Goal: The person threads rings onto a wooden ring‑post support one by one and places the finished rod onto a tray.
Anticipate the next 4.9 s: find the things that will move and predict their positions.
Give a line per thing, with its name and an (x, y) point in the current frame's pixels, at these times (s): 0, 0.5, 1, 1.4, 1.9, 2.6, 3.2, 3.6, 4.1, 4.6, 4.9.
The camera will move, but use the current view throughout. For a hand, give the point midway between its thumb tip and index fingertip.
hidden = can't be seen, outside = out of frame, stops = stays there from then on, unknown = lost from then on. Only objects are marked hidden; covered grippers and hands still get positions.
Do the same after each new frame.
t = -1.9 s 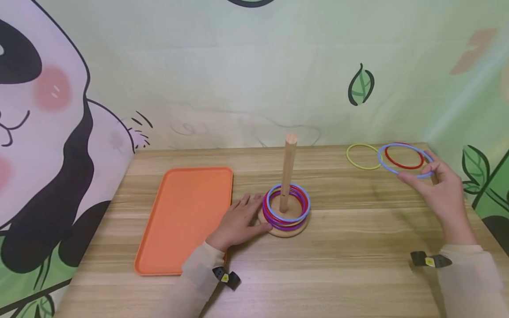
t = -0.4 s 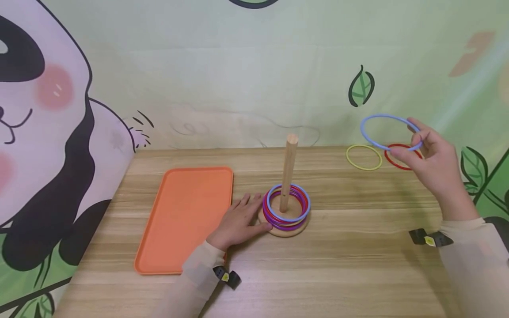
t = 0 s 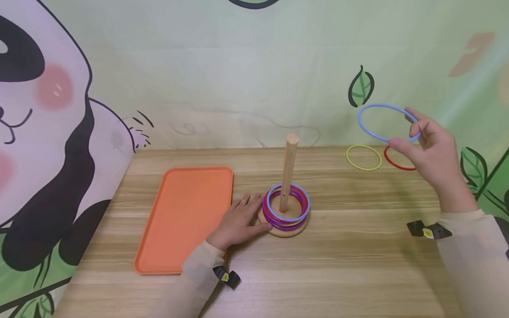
light blue ring: (389, 123) (383, 115) (375, 113) (361, 114) (337, 117) (306, 135) (297, 155) (295, 173) (292, 183) (289, 193) (289, 197)
right hand: (385, 140) (382, 136) (375, 134) (363, 134) (343, 137) (315, 154) (301, 178) (295, 191) (293, 199) (291, 205) (290, 208)

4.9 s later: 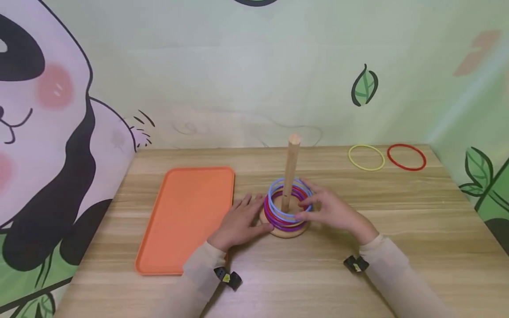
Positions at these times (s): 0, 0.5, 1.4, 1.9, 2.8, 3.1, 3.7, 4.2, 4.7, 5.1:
yellow ring: (367, 157) (367, 157) (367, 157) (367, 157) (363, 169) (359, 169) (359, 169) (359, 168) (353, 163) (352, 154)
right hand: (292, 208) (291, 208) (328, 171) (355, 170) (349, 180) (348, 178) (348, 178) (347, 176) (344, 172) (347, 164)

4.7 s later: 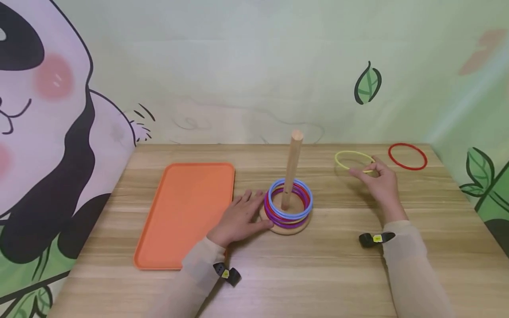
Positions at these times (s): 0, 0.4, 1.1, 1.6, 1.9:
yellow ring: (355, 162) (354, 152) (353, 136) (353, 123) (350, 114)
right hand: (345, 170) (348, 163) (348, 151) (351, 141) (351, 137)

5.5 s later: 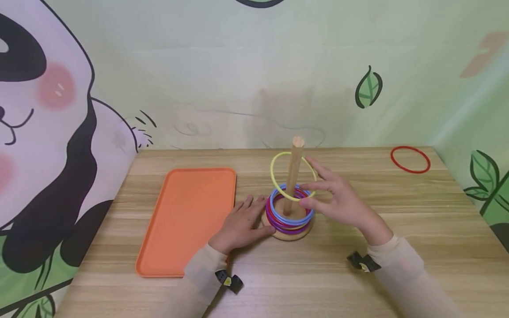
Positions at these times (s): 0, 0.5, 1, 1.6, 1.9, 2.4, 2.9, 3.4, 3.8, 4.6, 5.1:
yellow ring: (293, 177) (292, 185) (293, 195) (293, 199) stops
red ring: (410, 160) (410, 160) (410, 160) (410, 160) (410, 160) (410, 160) (410, 160) (411, 158) (397, 168) (399, 168) (393, 167)
right hand: (295, 194) (293, 200) (294, 206) (294, 209) (292, 207) (316, 176) (388, 168) (388, 167) (380, 179) (378, 177) (373, 176)

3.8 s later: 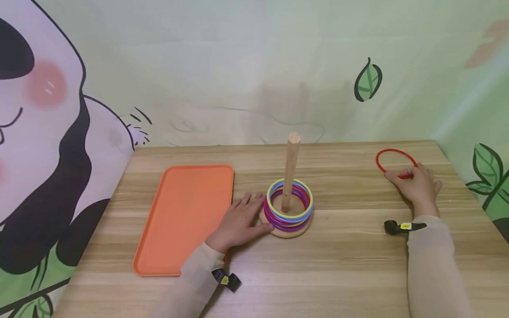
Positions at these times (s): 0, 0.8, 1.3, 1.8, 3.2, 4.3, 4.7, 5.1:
red ring: (397, 163) (399, 164) (392, 163) (387, 155) (370, 135) (357, 121) (348, 118) (337, 116)
right hand: (380, 175) (379, 173) (374, 172) (370, 165) (359, 150) (349, 140) (345, 138) (339, 137)

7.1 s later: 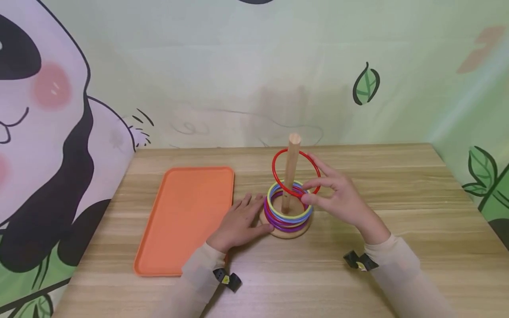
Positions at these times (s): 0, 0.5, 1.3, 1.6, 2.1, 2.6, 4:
red ring: (297, 173) (293, 183) (289, 193) (289, 193) (289, 196) stops
right hand: (295, 192) (292, 198) (290, 205) (290, 204) (289, 209) (290, 206) (289, 180)

